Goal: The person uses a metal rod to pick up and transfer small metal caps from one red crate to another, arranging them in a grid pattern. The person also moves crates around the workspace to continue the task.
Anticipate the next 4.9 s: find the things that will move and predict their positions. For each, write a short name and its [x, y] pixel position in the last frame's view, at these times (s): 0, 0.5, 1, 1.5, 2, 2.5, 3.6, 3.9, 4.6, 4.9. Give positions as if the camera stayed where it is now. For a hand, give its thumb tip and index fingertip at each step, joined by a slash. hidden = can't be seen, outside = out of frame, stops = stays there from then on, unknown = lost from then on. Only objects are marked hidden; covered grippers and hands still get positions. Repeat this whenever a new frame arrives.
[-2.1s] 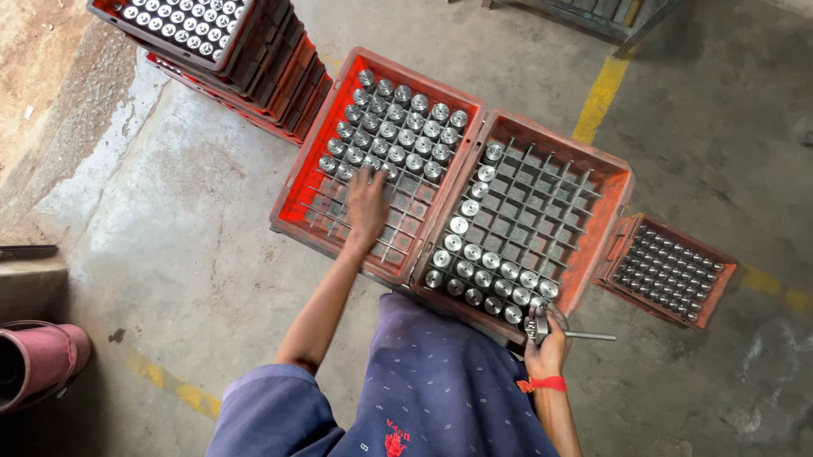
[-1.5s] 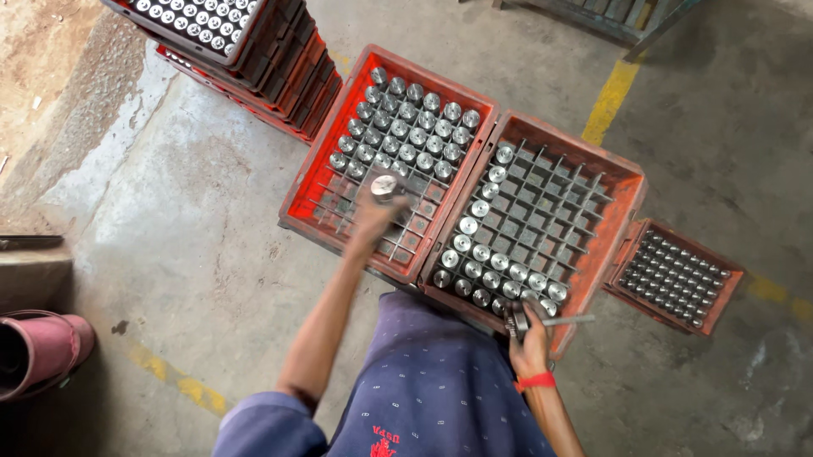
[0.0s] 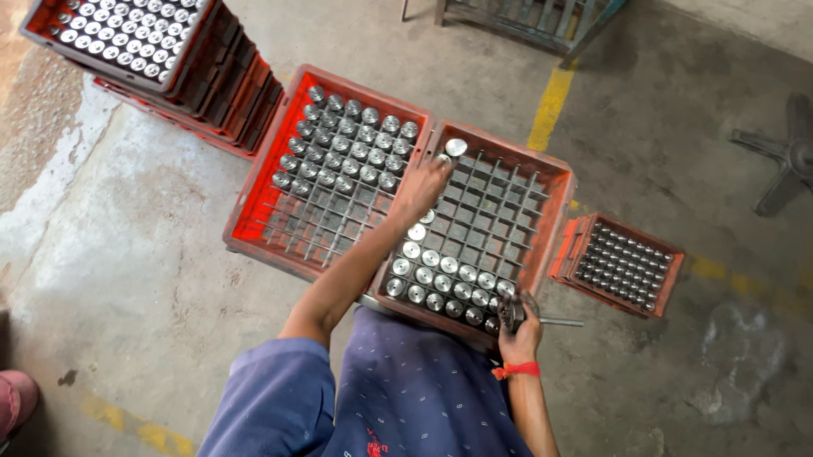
metal gauge tool with rod handle: [523, 316] [504, 318] [490, 320] [477, 299] [529, 303] [515, 327] [478, 305] [499, 307] [516, 325] [497, 314]
shiny metal cylinder: [281, 180] [281, 180] [283, 190] [444, 308] [437, 252] [437, 240] stops
shiny metal cylinder: [301, 187] [301, 187] [301, 187] [301, 187] [301, 187] [301, 187] [448, 311] [459, 309] [456, 247] [456, 247]
left hand: [436, 179]/[457, 156] [296, 190]/[274, 163] [305, 198]/[293, 185] [449, 330]/[450, 309] [435, 268]/[436, 239] [327, 200]/[319, 184] [456, 333]/[456, 311] [464, 329]/[465, 303] [364, 214]/[363, 199] [364, 190]/[348, 168]
right hand: [524, 297]/[525, 288] [498, 299]/[499, 292] [481, 305]/[482, 296] [472, 280]/[471, 275] [526, 285]/[528, 277] [513, 309]/[514, 301] [471, 285]/[471, 279] [495, 289]/[493, 283] [512, 306]/[513, 297] [493, 299]/[494, 290]

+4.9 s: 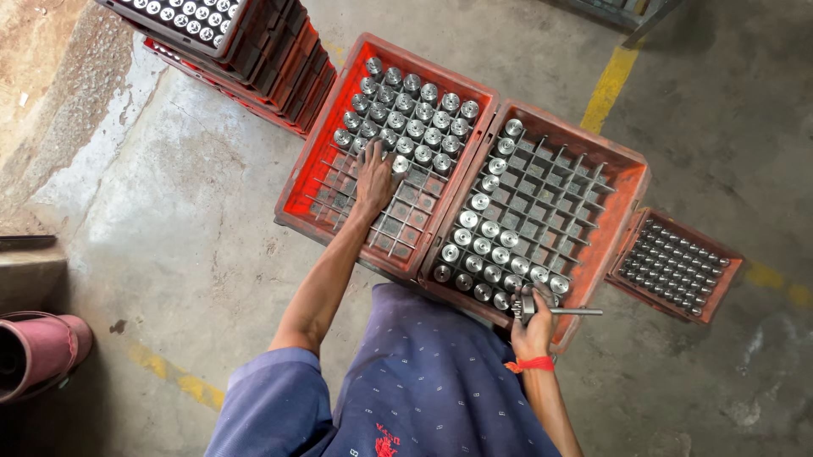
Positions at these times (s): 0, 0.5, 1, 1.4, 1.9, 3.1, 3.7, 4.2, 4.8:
metal gauge tool with rod handle: [539, 307] [522, 296] [528, 302] [584, 309] [557, 314] [532, 302] [592, 318] [592, 330] [523, 314]
shiny metal cylinder: [400, 164] [446, 249] [505, 309] [522, 247] stops
shiny metal cylinder: [378, 155] [378, 155] [378, 155] [378, 155] [378, 155] [503, 309] [540, 255] [549, 255] [549, 255]
shiny metal cylinder: [360, 145] [360, 145] [360, 145] [360, 145] [360, 145] [360, 145] [360, 145] [360, 145] [369, 179]
left hand: [412, 170]/[398, 147] [459, 260]/[458, 256] [508, 329]/[507, 311] [508, 261]/[525, 241] [418, 193]/[421, 178] [506, 328]/[506, 306] [525, 267]/[547, 246] [398, 173]/[394, 154] [390, 194]/[379, 177]
right hand: [535, 292]/[537, 283] [516, 278]/[517, 272] [520, 284]/[519, 278] [584, 290]/[587, 282] [556, 294]/[557, 287] [522, 281]/[521, 274] [592, 300]/[596, 293] [614, 314]/[597, 307] [525, 294]/[514, 289]

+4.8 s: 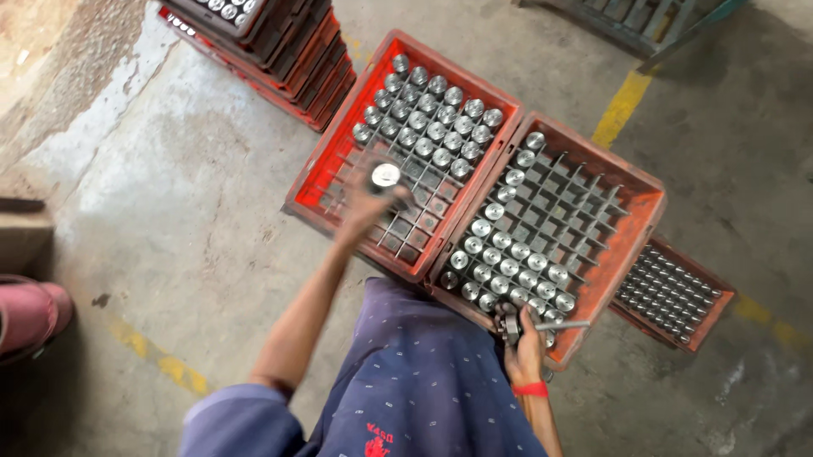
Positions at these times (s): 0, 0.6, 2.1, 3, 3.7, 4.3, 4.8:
metal gauge tool with rod handle: [522, 328] [539, 326] [550, 325] [521, 287] [598, 335] [588, 346] [549, 344]
shiny metal cylinder: [385, 176] [504, 327] [578, 284] stops
shiny metal cylinder: [361, 132] [361, 132] hidden [469, 289] [497, 298] [515, 222] [515, 222]
shiny metal cylinder: [372, 116] [372, 116] [372, 116] [372, 116] [372, 116] [372, 116] [372, 138]
left hand: [403, 194]/[393, 176] [500, 347]/[499, 325] [360, 143]/[346, 111] [470, 309]/[468, 287] [503, 322]/[502, 279] [454, 220]/[460, 211] [383, 132]/[370, 106]
right hand: [526, 307]/[516, 301] [542, 301]/[525, 295] [554, 322]/[543, 311] [497, 308]/[513, 270] [576, 343]/[587, 319] [571, 353]/[582, 338] [534, 355]/[543, 354]

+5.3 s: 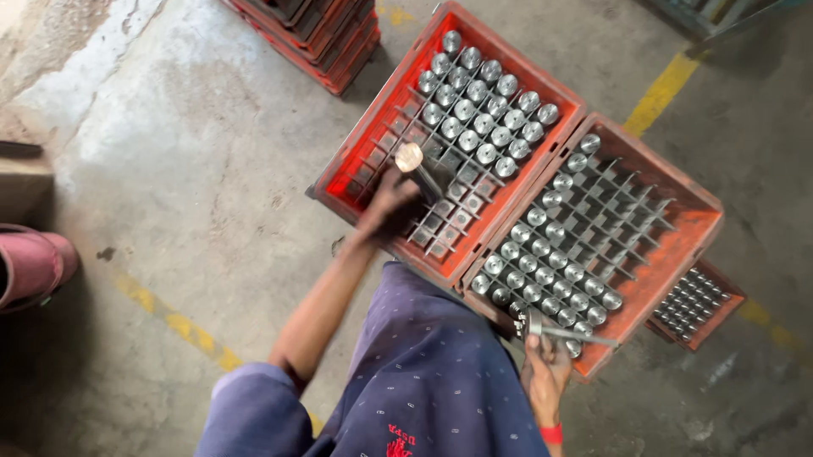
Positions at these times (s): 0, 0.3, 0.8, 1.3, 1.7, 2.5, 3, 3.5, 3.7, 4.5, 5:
metal gauge tool with rod handle: [546, 328] [546, 310] [552, 332] [603, 336] [582, 343] [541, 304] [544, 329] [603, 331] [586, 330] [555, 316] [544, 296]
shiny metal cylinder: [410, 160] [493, 310] [522, 339] [552, 215] [566, 215] stops
shiny metal cylinder: [432, 116] [432, 116] [432, 116] [432, 116] [432, 116] [440, 204] [509, 326] [552, 217] [567, 193] [579, 197] [579, 197]
shiny metal cylinder: [451, 127] [451, 127] [451, 127] [451, 127] [451, 127] [451, 127] [451, 127] [451, 127] [451, 127] [448, 132] [494, 279]
left hand: [418, 182]/[424, 163] [493, 321]/[492, 303] [518, 358]/[518, 320] [528, 210]/[567, 195] [430, 149]/[429, 135] [458, 215]/[457, 222] [506, 342]/[516, 307] [546, 226]/[558, 191] [545, 196]/[579, 184] [455, 138]/[446, 112] [492, 288]/[498, 269]
right hand: [529, 338]/[541, 318] [531, 330]/[542, 302] [539, 350]/[549, 320] [586, 340]/[599, 327] [567, 347]/[578, 334] [526, 316]/[537, 294] [526, 345]/[542, 313] [585, 335]/[599, 321] [569, 337]/[583, 320] [542, 324]/[555, 307] [530, 310]/[540, 285]

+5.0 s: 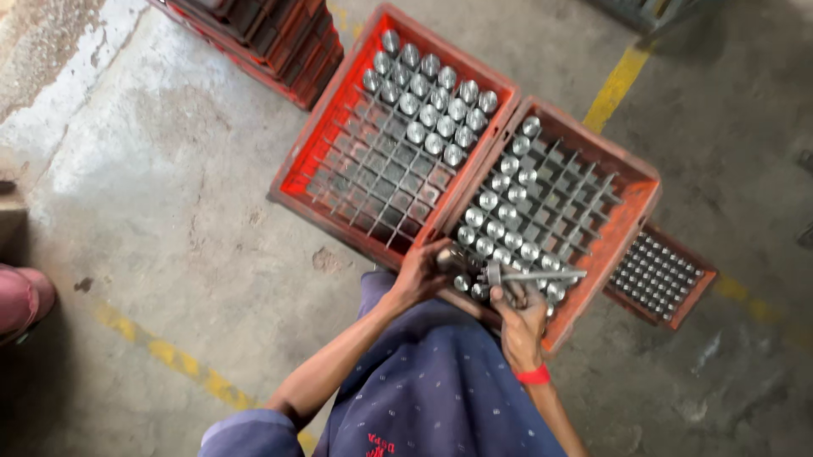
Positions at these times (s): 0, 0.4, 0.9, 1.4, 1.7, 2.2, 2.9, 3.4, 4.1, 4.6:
metal gauge tool with rod handle: [507, 275] [508, 305] [579, 325] [561, 328] [541, 314] [520, 300] [513, 311] [586, 326] [550, 327] [521, 308]
shiny metal cylinder: [451, 259] [481, 307] [530, 173] [538, 158] stops
shiny metal cylinder: [415, 132] [415, 132] [415, 132] [415, 132] [415, 132] [394, 140] [487, 309] [534, 154] [550, 138] [550, 138]
left hand: [456, 272]/[460, 254] [480, 324]/[486, 291] [528, 187]/[530, 149] [478, 168]/[483, 157] [421, 145]/[406, 114] [395, 155]/[405, 139] [490, 321]/[500, 290] [510, 169]/[528, 145] [432, 162]/[427, 146] [440, 161]/[430, 134]
right hand: [494, 290]/[504, 266] [495, 323]/[507, 293] [560, 330]/[577, 316] [545, 332]/[557, 318] [527, 321]/[541, 306] [503, 306]/[516, 289] [497, 326]/[514, 296] [567, 332]/[587, 318] [535, 330]/[549, 315] [508, 315]/[524, 297]

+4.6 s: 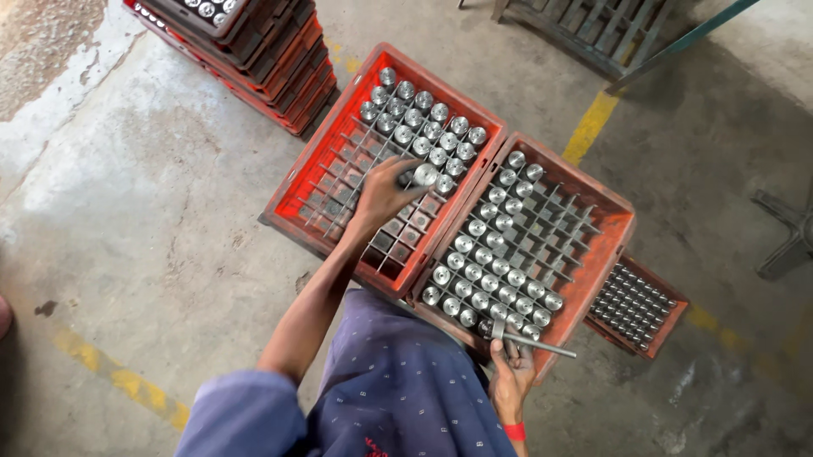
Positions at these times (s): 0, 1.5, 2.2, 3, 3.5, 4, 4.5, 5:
metal gauge tool with rod handle: [508, 334] [557, 348] [528, 334] [489, 318] [564, 339] [564, 353] [526, 350] [506, 325]
shiny metal cylinder: [424, 175] [506, 243] [510, 249] stops
shiny metal cylinder: [445, 184] [445, 184] [447, 185] [449, 321] [494, 297] [525, 260] stops
shiny metal cylinder: [368, 110] [368, 110] [368, 110] [368, 110] [368, 110] [368, 110] [368, 110] [380, 200]
left hand: [431, 189]/[422, 163] [483, 244]/[508, 237] [454, 196]/[447, 170] [451, 338]/[454, 314] [486, 314]/[495, 288] [482, 237]/[486, 237] [361, 126]/[360, 104] [407, 214]/[403, 208]
right hand: [495, 341]/[510, 323] [542, 354]/[553, 340] [515, 341]/[526, 326] [475, 338]/[486, 304] [549, 347]/[560, 334] [550, 361]/[559, 349] [512, 357]/[529, 343] [493, 334]/[503, 318]

